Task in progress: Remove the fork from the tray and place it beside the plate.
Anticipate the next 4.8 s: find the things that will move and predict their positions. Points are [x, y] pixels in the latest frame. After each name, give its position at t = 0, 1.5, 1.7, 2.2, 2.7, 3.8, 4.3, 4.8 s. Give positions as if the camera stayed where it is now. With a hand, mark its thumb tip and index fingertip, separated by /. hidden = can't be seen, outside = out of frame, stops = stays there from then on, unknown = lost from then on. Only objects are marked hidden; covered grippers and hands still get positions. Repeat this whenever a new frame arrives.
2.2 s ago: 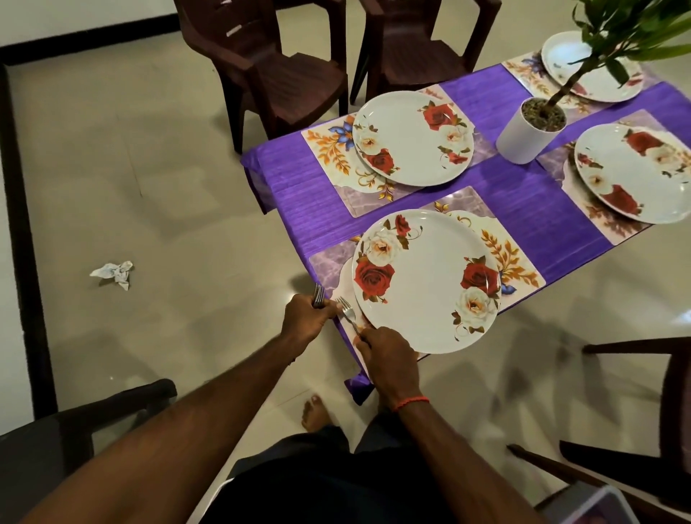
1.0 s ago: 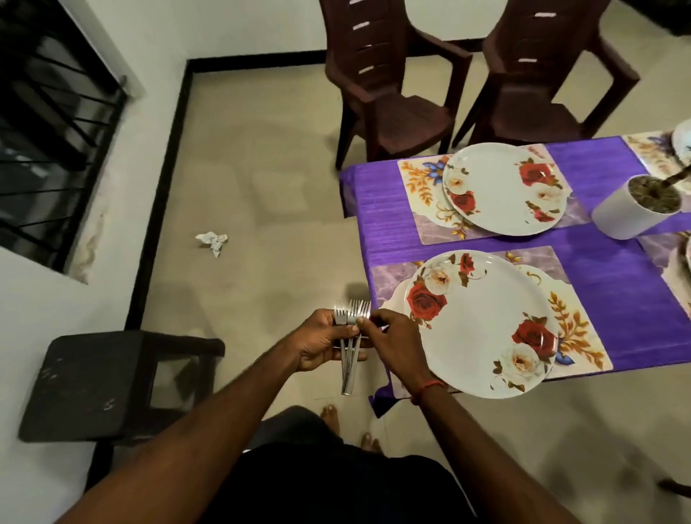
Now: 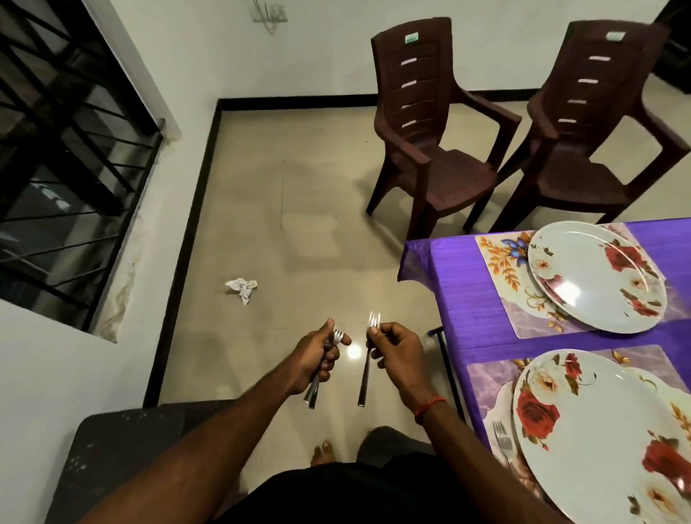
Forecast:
steel fork: [368, 359] [399, 182] [408, 175] [458, 177] [515, 189] [581, 229] [592, 233] [632, 246]
steel fork: [323, 367] [374, 166] [388, 150] [450, 145] [521, 155] [601, 205] [615, 211] [649, 218]
steel fork: [321, 367] [374, 166] [388, 150] [450, 145] [521, 155] [601, 205] [615, 211] [649, 218]
white rose-patterned plate: [597, 277] [597, 277] [597, 277] [597, 277] [597, 277] [575, 286] [569, 285] [584, 266]
left hand: [331, 319]/[346, 344] [398, 151]/[398, 163] [414, 143]/[410, 152] [479, 147]/[471, 151] [544, 163]/[540, 159] [627, 220]/[618, 225] [640, 228]/[623, 230] [667, 238]/[660, 233]
right hand: [374, 329]/[369, 336] [410, 160]/[404, 165] [418, 151]/[411, 154] [464, 163]/[461, 162] [524, 176]/[520, 175] [552, 266]/[542, 284] [544, 273]/[532, 276] [606, 233]/[606, 240]

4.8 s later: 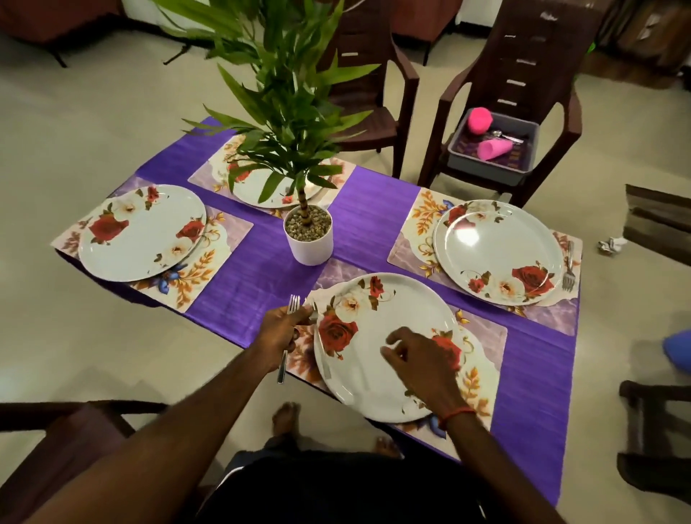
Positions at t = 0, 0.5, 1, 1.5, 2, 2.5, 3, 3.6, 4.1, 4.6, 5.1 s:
steel fork: [316, 330] [298, 324] [306, 330] [308, 327] [309, 327] [305, 322] [310, 312] stops
steel fork: [288, 337] [264, 310] [280, 307] [296, 293] [296, 294] [246, 325] [241, 302] [185, 306] [112, 282] [87, 256] [79, 218]
steel fork: [288, 337] [266, 310] [281, 307] [297, 294] [298, 295] [247, 326] [241, 303] [175, 311] [83, 288] [62, 262] [55, 230]
white rose-patterned plate: [142, 232] [142, 232] [142, 232] [142, 232] [142, 232] [142, 232] [142, 232] [142, 232] [142, 232] [142, 232] [156, 237]
left hand: [308, 308]/[308, 316] [297, 294]/[288, 305] [307, 307]/[306, 306] [308, 309]/[303, 308] [307, 311]/[300, 309] [294, 284]/[294, 301] [259, 279]/[264, 286] [191, 279]/[195, 284] [115, 257]/[113, 264] [90, 236]/[93, 241] [81, 206]/[81, 208]
right hand: [382, 349]/[389, 343] [293, 357]/[288, 349] [287, 348]/[294, 333] [286, 341]/[297, 333] [284, 350]/[291, 339] [278, 345]/[281, 346] [251, 316]/[252, 321] [187, 322]/[190, 325] [119, 295]/[125, 299] [94, 266]/[98, 266] [187, 233]/[200, 220]

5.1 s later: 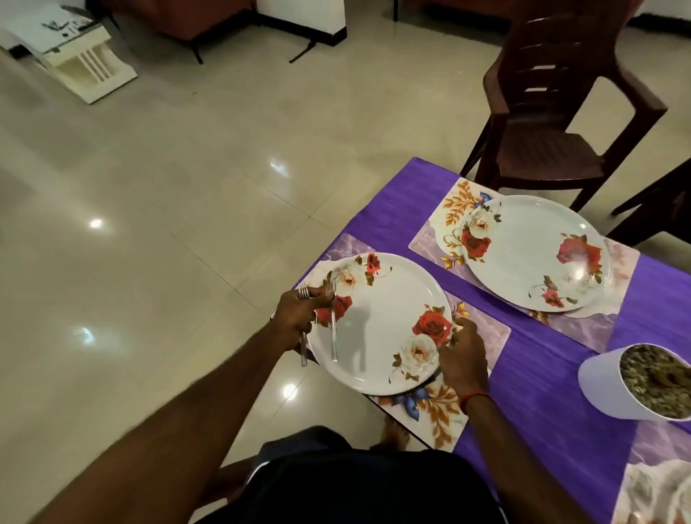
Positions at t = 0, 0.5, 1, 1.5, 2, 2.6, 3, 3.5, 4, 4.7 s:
steel fork: [334, 317] [330, 301] [320, 296] [315, 297] [326, 295] [324, 294] [318, 287] stops
steel fork: [303, 326] [304, 283] [282, 277] [276, 276] [301, 260] [285, 274] [274, 270] [233, 267] [211, 226] [228, 169]
left hand: [330, 296]/[329, 299] [330, 277]/[329, 278] [313, 268]/[313, 272] [306, 272]/[306, 273] [315, 274]/[315, 273] [311, 275]/[309, 275] [288, 243]/[295, 259] [233, 232]/[246, 247] [211, 196]/[215, 211] [234, 149]/[229, 155]
right hand: [439, 339]/[452, 322] [453, 345]/[461, 328] [305, 302]/[319, 291] [285, 307]/[296, 294] [286, 318]/[299, 299] [280, 307]/[299, 291] [276, 291]/[293, 277] [238, 272]/[241, 266] [210, 234]/[209, 234] [225, 177]/[226, 178]

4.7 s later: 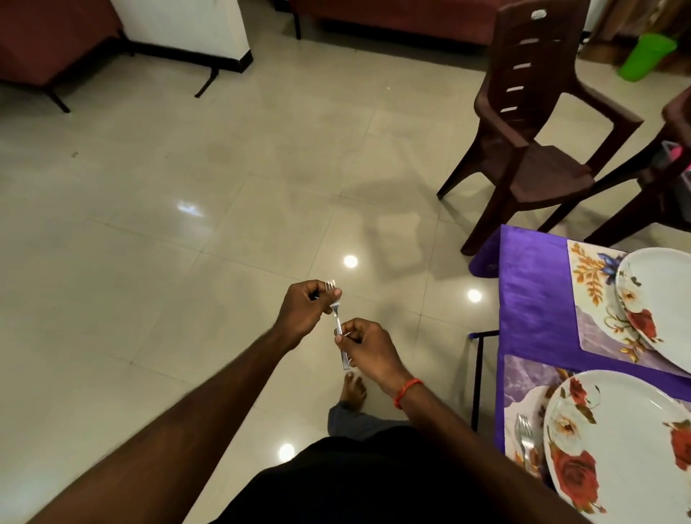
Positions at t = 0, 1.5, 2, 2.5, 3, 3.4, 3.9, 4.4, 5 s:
steel fork: [338, 323] [439, 107] [511, 95] [588, 98] [674, 88] outside outside outside outside
white rose-patterned plate: [661, 308] [661, 308] [661, 308] [661, 308] [661, 308] [661, 308] [661, 308] [676, 307] [638, 317]
left hand: [338, 292]/[335, 302] [448, 118]/[444, 122] [513, 115]/[511, 115] [579, 130]/[568, 132] [655, 142]/[653, 143] outside outside outside outside
right hand: [337, 336]/[337, 335] [431, 135]/[430, 135] [498, 122]/[495, 122] [567, 131]/[564, 130] [637, 140]/[631, 141] [675, 174]/[670, 174] outside [682, 292]/outside [614, 288]/[615, 299]

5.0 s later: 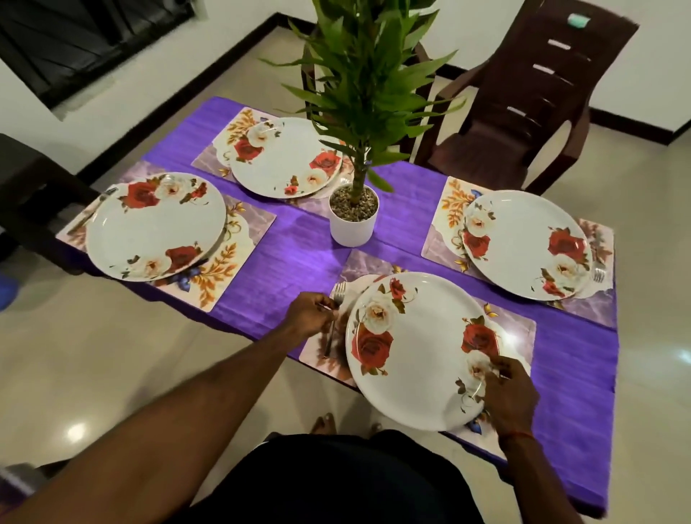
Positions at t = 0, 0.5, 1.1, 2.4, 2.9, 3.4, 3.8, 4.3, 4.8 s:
steel fork: [334, 319] [334, 320] [331, 319] [331, 319] [329, 332] [329, 332] [329, 332] [329, 332] hidden
white rose-patterned plate: [421, 351] [422, 350] [420, 350] [421, 350] [434, 360] [434, 360] [434, 360] hidden hidden
left hand: [335, 318]/[333, 314] [338, 317]/[337, 311] [339, 317]/[326, 324] [347, 310]/[336, 307] [344, 312]/[331, 286] [304, 359]/[279, 339] [226, 406]/[203, 394] [63, 522]/[52, 508] outside
right hand: [490, 374]/[492, 362] [487, 371]/[495, 364] [484, 367]/[494, 362] [480, 367]/[494, 360] [399, 324]/[403, 301] [331, 344]/[321, 322] [253, 392]/[240, 369] [103, 503]/[79, 485] outside

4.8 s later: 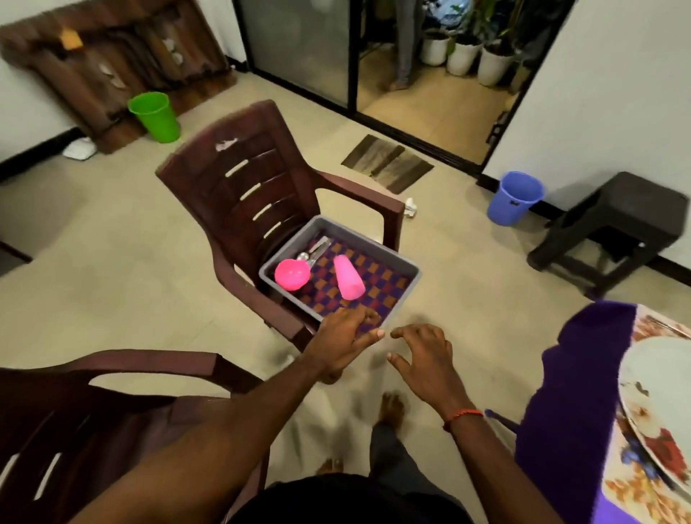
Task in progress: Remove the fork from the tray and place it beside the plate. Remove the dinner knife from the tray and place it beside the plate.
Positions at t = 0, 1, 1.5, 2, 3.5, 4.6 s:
steel dinner knife: [317, 254] [317, 254] [317, 254] [317, 254] [314, 246] [312, 174]
left hand: [382, 329]/[374, 317] [337, 240]/[331, 241] [311, 248]/[304, 249] [304, 249]/[296, 249] [303, 255]/[297, 254] [315, 169]/[295, 153]
right hand: [388, 352]/[392, 333] [338, 249]/[338, 242] [316, 255]/[318, 248] [320, 260]/[314, 254] [328, 247]/[332, 245] [317, 187]/[318, 197]

